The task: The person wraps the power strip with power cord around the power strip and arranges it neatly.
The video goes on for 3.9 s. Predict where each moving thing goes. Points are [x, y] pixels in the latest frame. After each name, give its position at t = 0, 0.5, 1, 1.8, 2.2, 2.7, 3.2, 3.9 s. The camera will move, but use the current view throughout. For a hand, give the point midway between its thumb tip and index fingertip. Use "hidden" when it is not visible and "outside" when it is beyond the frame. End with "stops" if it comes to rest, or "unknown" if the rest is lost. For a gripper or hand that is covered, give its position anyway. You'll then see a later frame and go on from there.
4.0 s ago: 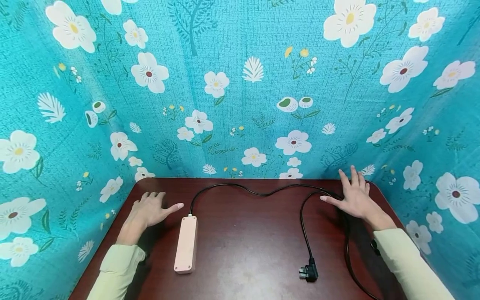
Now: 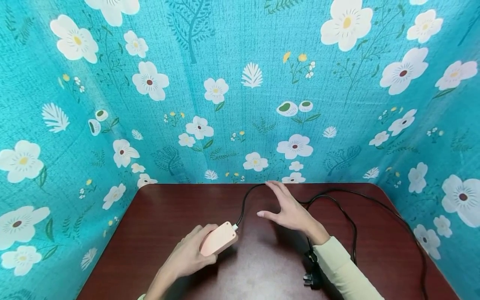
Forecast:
pink power strip with black cord: [212, 244] [222, 247] [226, 246] [232, 231] [232, 227] [230, 213] [231, 209] [235, 208]
left hand: [222, 244] [233, 247] [235, 249] [243, 232] [241, 228] [238, 213] [238, 208] [240, 207]
right hand: [266, 198] [268, 199] [271, 197] [263, 206] [264, 209] [260, 209] [260, 213] [261, 231]

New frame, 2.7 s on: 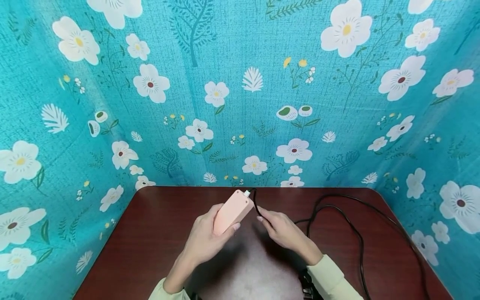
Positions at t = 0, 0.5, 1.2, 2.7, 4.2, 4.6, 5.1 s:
pink power strip with black cord: [229, 217] [230, 213] [234, 212] [236, 217] [242, 238] stops
left hand: [237, 216] [237, 211] [239, 210] [237, 215] [246, 236] stops
right hand: [259, 212] [259, 217] [260, 235] [255, 234] [269, 231] [269, 223] [273, 218]

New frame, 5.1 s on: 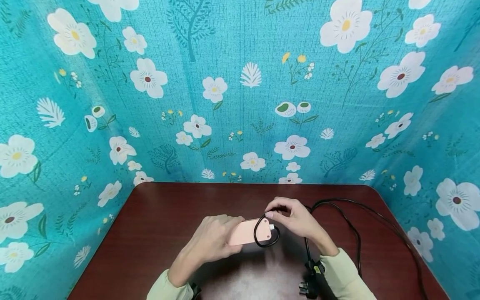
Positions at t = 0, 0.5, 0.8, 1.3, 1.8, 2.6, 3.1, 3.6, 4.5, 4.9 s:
pink power strip with black cord: [242, 232] [241, 232] [242, 231] [244, 227] [244, 226] [240, 214] [234, 207] [229, 207] [234, 213] [235, 219]
left hand: [247, 233] [246, 232] [245, 231] [248, 227] [246, 225] [243, 213] [235, 207] [229, 206] [234, 212] [236, 218]
right hand: [271, 214] [270, 212] [268, 211] [264, 217] [263, 218] [262, 228] [263, 236] [261, 239] [266, 240] [268, 226]

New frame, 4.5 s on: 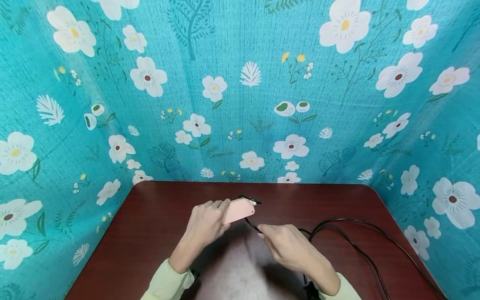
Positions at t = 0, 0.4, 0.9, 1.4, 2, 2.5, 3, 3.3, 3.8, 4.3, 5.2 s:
pink power strip with black cord: [233, 212] [235, 217] [239, 223] [242, 231] [244, 235] [247, 238] [251, 239] [251, 234] [248, 228] [247, 221] [240, 209]
left hand: [233, 211] [235, 217] [240, 223] [244, 227] [247, 234] [250, 237] [255, 236] [256, 232] [253, 225] [251, 220] [242, 207]
right hand: [265, 238] [267, 224] [273, 219] [270, 217] [269, 220] [266, 222] [265, 222] [267, 222] [269, 221] [265, 212] [257, 225]

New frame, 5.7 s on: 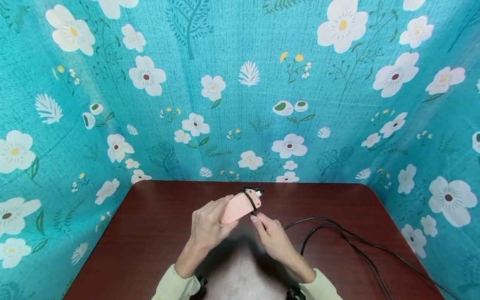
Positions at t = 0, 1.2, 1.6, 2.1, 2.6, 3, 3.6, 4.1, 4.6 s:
pink power strip with black cord: [235, 209] [228, 205] [225, 206] [237, 215] [241, 220] [243, 225] [247, 234] [254, 246] [256, 247]
left hand: [240, 208] [228, 204] [225, 207] [236, 217] [241, 220] [243, 224] [249, 233] [257, 246] [261, 247]
right hand: [258, 225] [264, 232] [264, 221] [269, 210] [267, 208] [264, 212] [267, 221] [271, 229] [269, 230]

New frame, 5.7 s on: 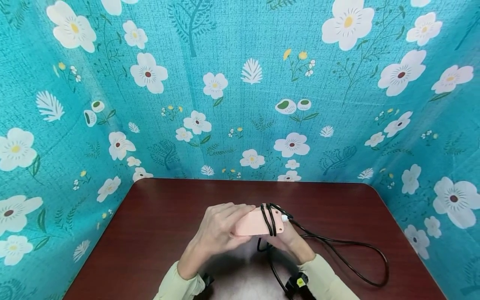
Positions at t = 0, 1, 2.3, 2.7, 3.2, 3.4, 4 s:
pink power strip with black cord: [253, 223] [240, 205] [235, 197] [234, 196] [236, 202] [238, 206] [243, 214]
left hand: [258, 221] [244, 204] [237, 199] [235, 199] [236, 204] [237, 208] [241, 215]
right hand: [263, 212] [258, 219] [262, 225] [262, 224] [263, 225] [265, 222] [263, 219]

